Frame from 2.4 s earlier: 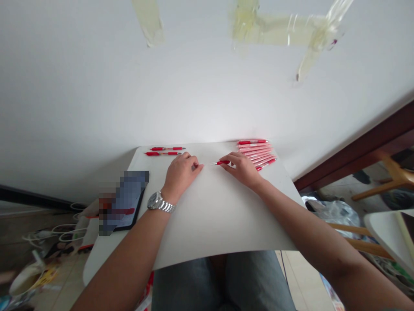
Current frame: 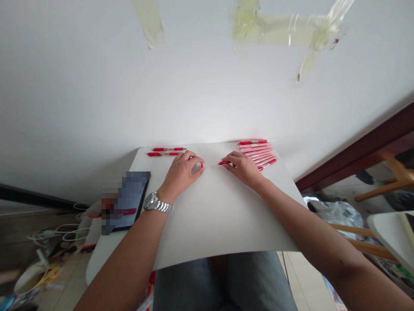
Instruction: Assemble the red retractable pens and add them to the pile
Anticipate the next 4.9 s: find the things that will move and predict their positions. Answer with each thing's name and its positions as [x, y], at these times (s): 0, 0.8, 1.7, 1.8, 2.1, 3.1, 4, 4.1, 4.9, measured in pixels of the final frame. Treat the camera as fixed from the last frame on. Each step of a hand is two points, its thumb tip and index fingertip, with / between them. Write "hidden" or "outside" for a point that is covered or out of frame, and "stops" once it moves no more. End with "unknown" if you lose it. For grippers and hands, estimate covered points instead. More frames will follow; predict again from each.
small red pen plunger: [202, 165] [202, 165] [196, 171] stops
left hand: [202, 168]/[204, 164] [202, 169]/[204, 163] [202, 170]/[204, 163] [202, 170]/[204, 163] [202, 167]/[203, 162] [192, 158]/[194, 158] [190, 160]/[188, 161] stops
right hand: [225, 165]/[221, 163] [225, 162]/[221, 161] [226, 161]/[221, 160] [226, 161]/[221, 160] [226, 161]/[225, 160] [227, 163]/[228, 164] [229, 158]/[231, 163] [228, 159]/[230, 163] [229, 161]/[228, 159]

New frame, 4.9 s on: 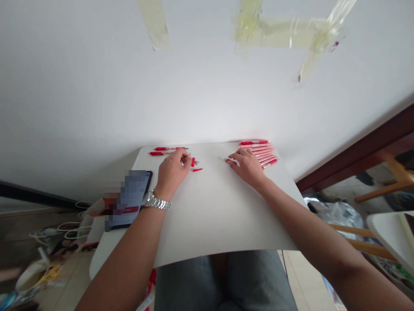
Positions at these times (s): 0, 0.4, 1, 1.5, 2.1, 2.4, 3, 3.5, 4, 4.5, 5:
clear pen barrel with red clip: [230, 161] [230, 161] [228, 160] [225, 160] [221, 163] [219, 164] [219, 162] [223, 157] [223, 156] [222, 158] [219, 161]
small red pen plunger: [197, 169] [197, 169] [197, 169] [197, 169] [197, 169] [197, 169] hidden hidden [198, 169] [203, 162] [204, 157]
left hand: [190, 158]/[189, 159] [195, 160]/[195, 162] [200, 170]/[200, 170] [200, 170]/[200, 171] [203, 165]/[204, 166] [206, 166]/[207, 166] [205, 162]/[203, 163] [200, 166]/[199, 165] [194, 170]/[197, 168] [200, 164]/[202, 164] [201, 159]/[203, 160]
right hand: [230, 161]/[228, 159] [230, 160]/[230, 158] [230, 161]/[230, 161] [228, 161]/[227, 161] [225, 164]/[222, 163] [224, 166]/[221, 164] [223, 164]/[220, 164] [225, 160]/[225, 161] [225, 160]/[225, 161] [224, 161]/[224, 162] [224, 164]/[222, 164]

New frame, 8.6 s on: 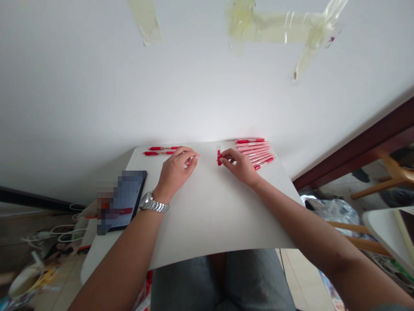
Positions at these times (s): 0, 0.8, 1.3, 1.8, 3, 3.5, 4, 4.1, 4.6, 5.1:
left hand: [197, 157]/[199, 157] [194, 156]/[194, 157] [188, 154]/[189, 155] [188, 154]/[188, 155] [188, 154]/[189, 156] [185, 154]/[186, 154] [183, 157]/[183, 158] [183, 159]/[183, 159] [184, 162]/[183, 163] [186, 161]/[186, 158]
right hand: [221, 159]/[221, 159] [222, 158]/[223, 158] [223, 161]/[223, 161] [225, 158]/[227, 158] stops

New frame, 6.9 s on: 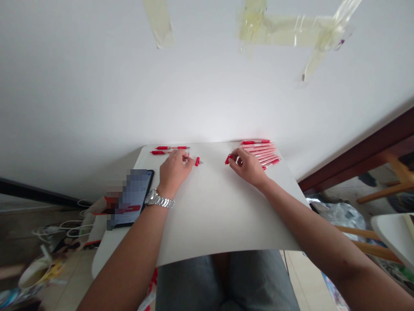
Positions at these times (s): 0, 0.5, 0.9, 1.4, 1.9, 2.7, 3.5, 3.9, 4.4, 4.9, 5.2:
clear pen barrel with red clip: [230, 157] [229, 160] [226, 160] [221, 163] [220, 164] [221, 159] [221, 157] [220, 156] [220, 155] stops
thin pen ink refill: [189, 158] [192, 151] [194, 159] [198, 156] [204, 156] [207, 154] [207, 152] stops
left hand: [189, 160]/[188, 159] [195, 152]/[190, 154] [195, 150]/[192, 144] [200, 151]/[197, 150] [207, 157]/[204, 152] [210, 156]/[209, 154] [206, 153]/[206, 151] [205, 153]/[205, 151] [206, 154]/[206, 151] [203, 151]/[202, 148] [204, 151]/[202, 148]
right hand: [232, 161]/[232, 161] [229, 165]/[234, 165] [227, 168]/[230, 166] [225, 171]/[226, 167] [225, 170]/[222, 166] [224, 163]/[223, 162] [223, 161]/[221, 160] [220, 159]/[220, 159] [221, 158]/[221, 158] [220, 160]/[222, 154] [221, 157]/[221, 158]

